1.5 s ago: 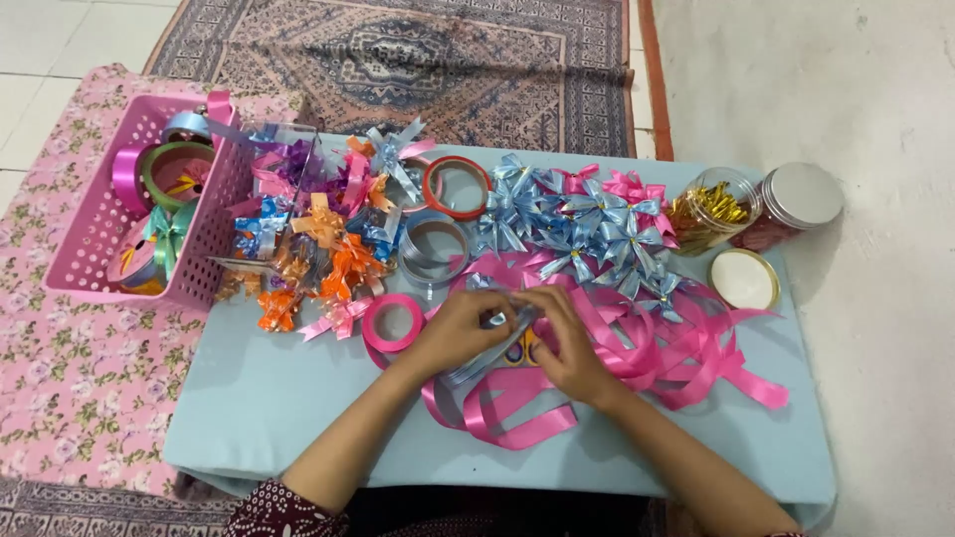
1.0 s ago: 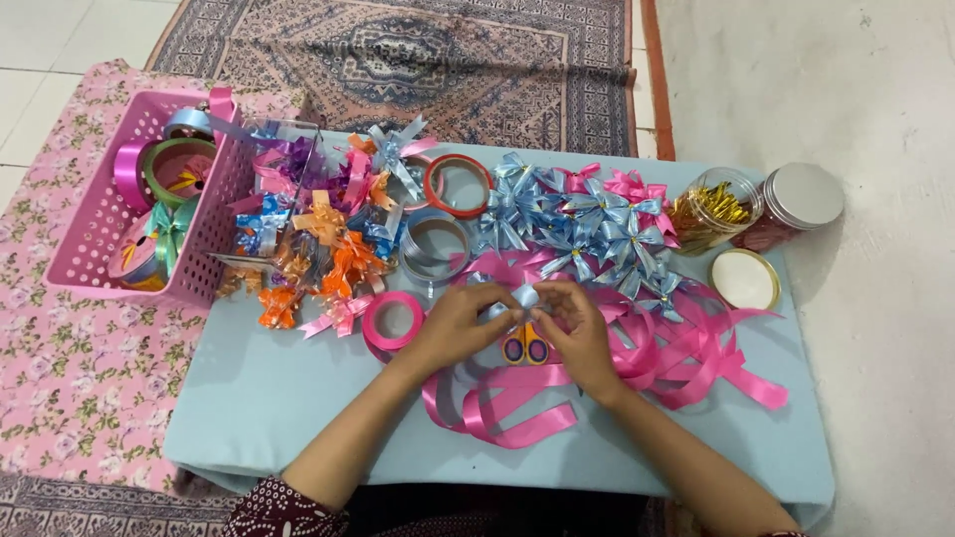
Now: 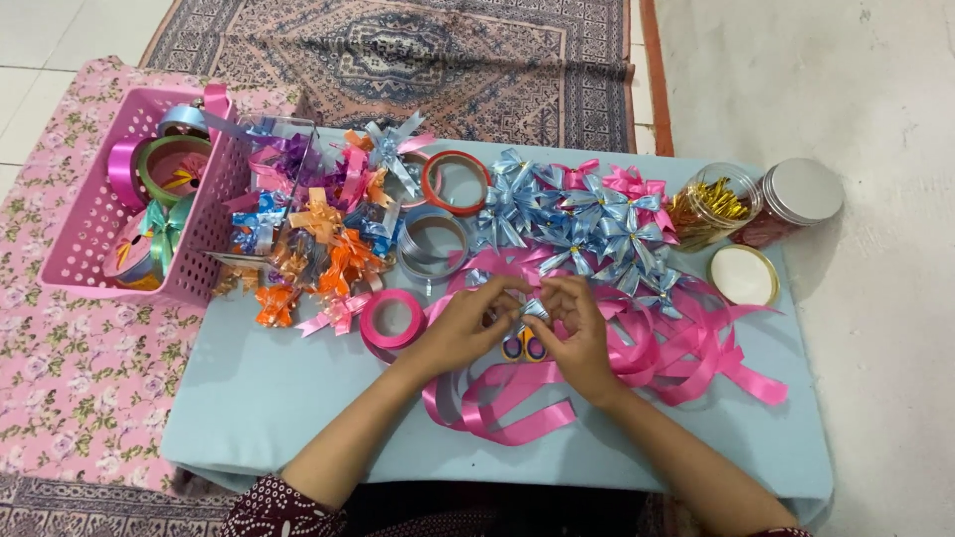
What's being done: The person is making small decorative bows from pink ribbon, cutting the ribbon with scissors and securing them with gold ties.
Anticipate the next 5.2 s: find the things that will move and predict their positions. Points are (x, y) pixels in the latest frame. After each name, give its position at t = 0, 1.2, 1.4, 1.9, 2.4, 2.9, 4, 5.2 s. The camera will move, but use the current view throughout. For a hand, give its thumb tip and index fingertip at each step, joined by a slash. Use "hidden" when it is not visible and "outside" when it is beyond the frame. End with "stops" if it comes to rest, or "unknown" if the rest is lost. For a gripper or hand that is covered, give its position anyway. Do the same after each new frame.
light blue ribbon strip: (533, 310) (491, 353) (492, 353) (493, 353) (493, 353) (493, 352) (487, 357) (473, 365)
left hand: (511, 321)/(530, 291) (512, 313)/(516, 304) (513, 314)/(517, 305) (515, 316)/(522, 306) (513, 315)/(521, 307) (513, 315)/(519, 308) (513, 322)/(517, 318) (509, 328)/(510, 325)
right hand: (524, 316)/(541, 279) (535, 305)/(531, 294) (535, 307)/(530, 292) (536, 307)/(531, 294) (536, 307)/(531, 294) (534, 308)/(528, 295) (533, 313)/(531, 305) (526, 328)/(525, 321)

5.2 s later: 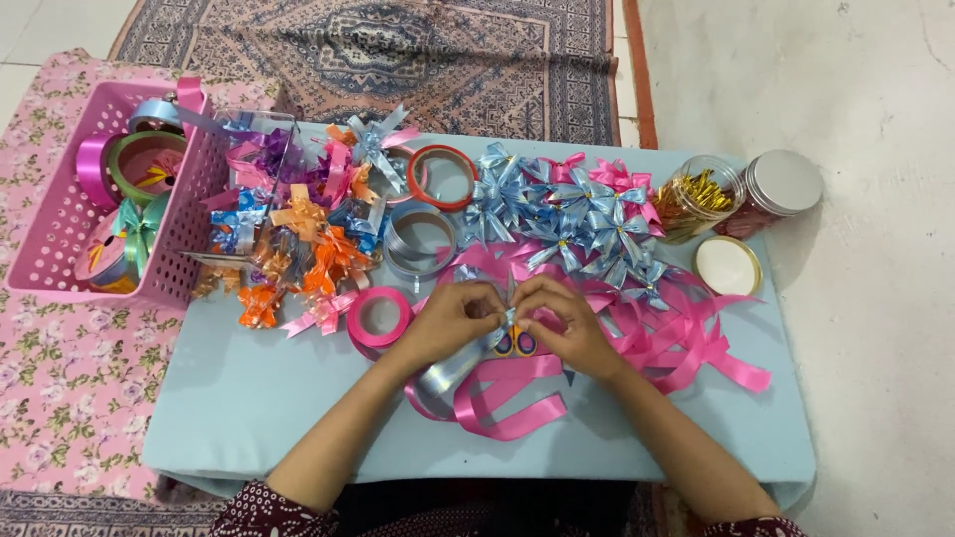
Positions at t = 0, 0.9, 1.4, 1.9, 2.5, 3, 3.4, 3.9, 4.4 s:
light blue ribbon strip: (463, 362) (455, 363) (467, 347) (474, 357) (481, 370) (481, 368) (483, 370) (529, 306) (528, 308)
left hand: (498, 324)/(499, 321) (505, 331)/(501, 327) (501, 320)/(502, 314) (504, 318)/(503, 317) (510, 322)/(512, 323) (517, 331)/(516, 312) (518, 324)/(515, 319) (529, 322)/(523, 316) (518, 328)/(508, 293)
right hand: (516, 323)/(515, 317) (511, 340)/(508, 335) (529, 322)/(522, 314) (525, 312)/(521, 306) (521, 309)/(520, 303) (524, 310)/(522, 298) (532, 304)/(535, 290) (542, 296)/(547, 285) (541, 297)/(549, 287)

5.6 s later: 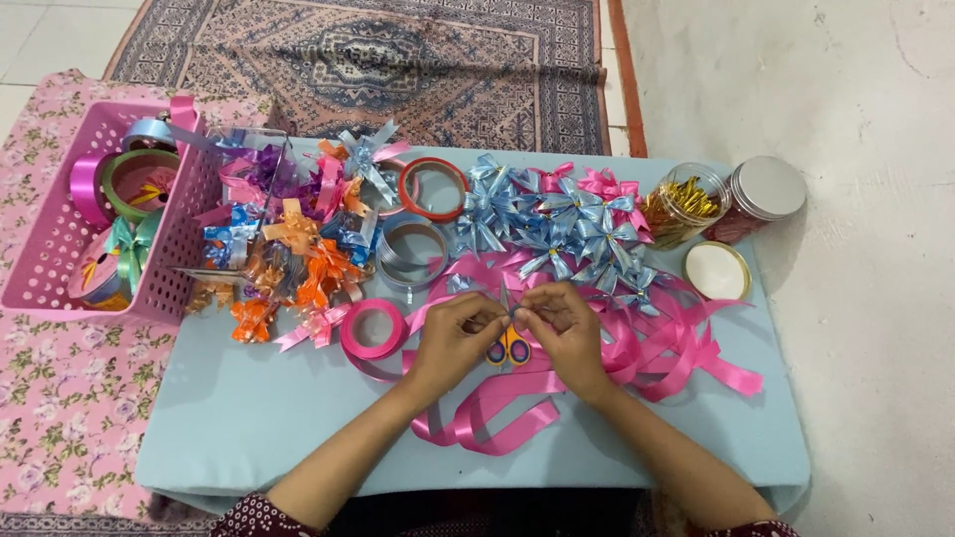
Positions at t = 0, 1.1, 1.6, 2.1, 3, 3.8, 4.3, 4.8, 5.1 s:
light blue ribbon strip: (507, 313) (466, 334) (461, 331) (456, 329) stops
orange-handled scissors: (509, 339) (509, 339) (512, 329) (509, 315) (500, 312) stops
left hand: (507, 323)/(511, 315) (489, 306)/(488, 300) (479, 299)/(478, 292) (474, 292)/(475, 285) (471, 280)/(470, 274) (474, 280)/(474, 279) stops
right hand: (521, 312)/(527, 292) (518, 335)/(512, 308) (520, 354)/(522, 319) (512, 340)/(512, 290) (497, 335)/(488, 297) (497, 334)/(487, 301) stops

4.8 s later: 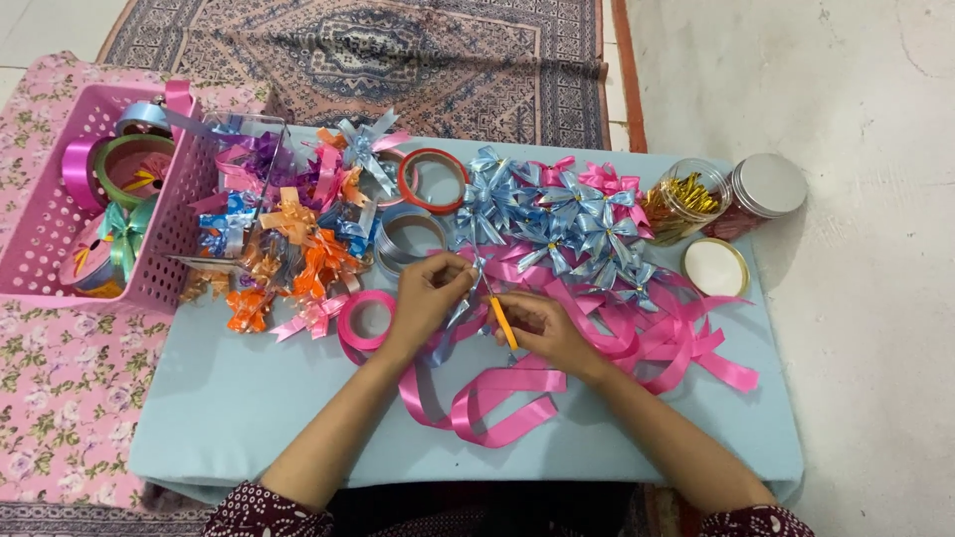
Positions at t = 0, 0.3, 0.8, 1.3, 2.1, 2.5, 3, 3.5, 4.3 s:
light blue ribbon strip: (457, 316) (460, 318) (460, 317) (464, 327) (474, 346) (496, 329) (517, 298) (510, 274) (519, 276)
orange-handled scissors: (500, 313) (500, 312) (502, 312) (505, 300) (503, 304) (520, 314) (513, 317) (506, 321) (506, 321)
left hand: (475, 278)/(476, 275) (476, 281)/(477, 276) (478, 284)/(479, 279) (477, 280)/(476, 274) (495, 297)/(491, 282) (484, 299)/(504, 287) (511, 323)/(524, 304) (499, 299)/(501, 294) (488, 286)/(485, 284)
right hand: (497, 337)/(485, 306) (496, 333)/(485, 302) (499, 332)/(488, 298) (511, 318)/(513, 262) (496, 326)/(482, 320) (503, 321)/(492, 317) (514, 315)/(518, 308) (505, 315)/(515, 309) (533, 294)/(526, 278)

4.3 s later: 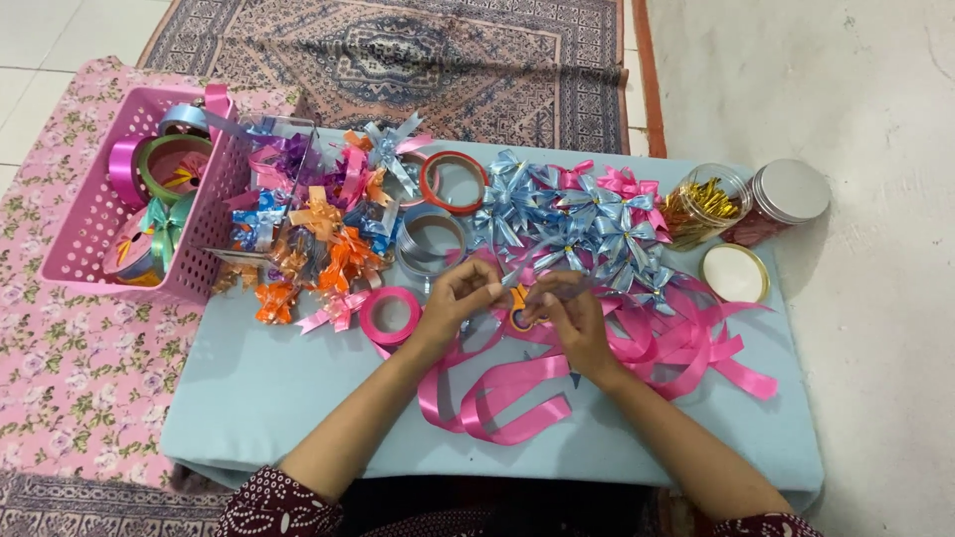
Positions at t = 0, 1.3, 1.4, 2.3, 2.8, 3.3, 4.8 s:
light blue ribbon strip: (534, 277) (521, 278) (519, 277) (508, 278) (512, 286) stops
left hand: (504, 286)/(501, 284) (523, 317)/(520, 302) (528, 322)/(523, 297) (509, 310)/(507, 287) (509, 314)/(508, 291) (518, 320)/(516, 302) (518, 318)/(519, 305)
right hand: (548, 295)/(542, 280) (532, 305)/(535, 293) (527, 310)/(533, 296) (524, 310)/(521, 300) (524, 309)/(528, 311) (529, 304)/(534, 303) (531, 305)/(530, 304)

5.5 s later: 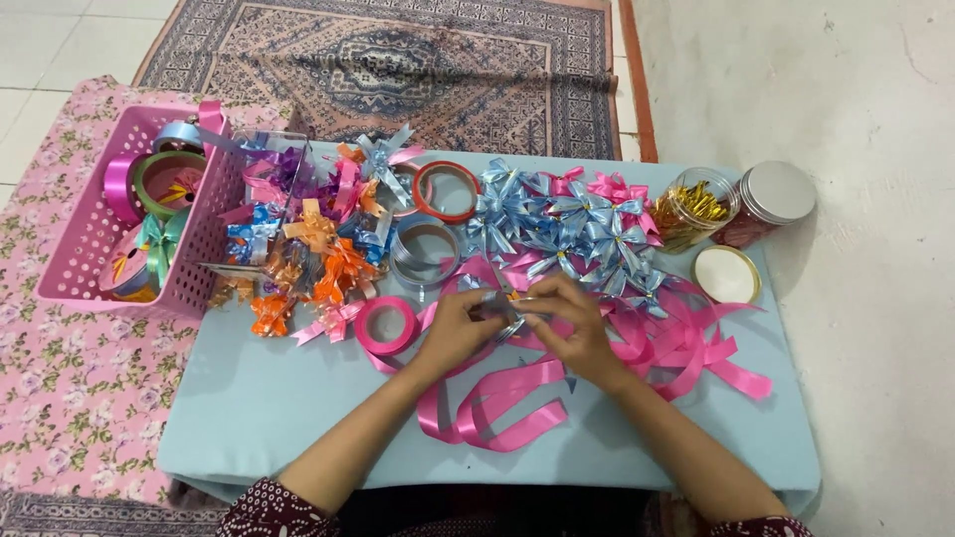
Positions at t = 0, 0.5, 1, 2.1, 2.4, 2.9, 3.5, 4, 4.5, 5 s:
left hand: (509, 325)/(509, 311) (507, 328)/(509, 306) (501, 327)/(508, 309) (492, 318)/(513, 309) (507, 325)/(512, 315) (501, 319)/(509, 317) (510, 330)/(510, 325) (500, 305)/(501, 303) stops
right hand: (524, 316)/(514, 306) (519, 316)/(510, 311) (519, 316)/(510, 301) (521, 313)/(517, 306) (517, 316)/(512, 308) (520, 316)/(517, 301) (516, 319)/(520, 315) (519, 317)/(524, 272) (505, 330)/(525, 260) (507, 337)/(523, 262)

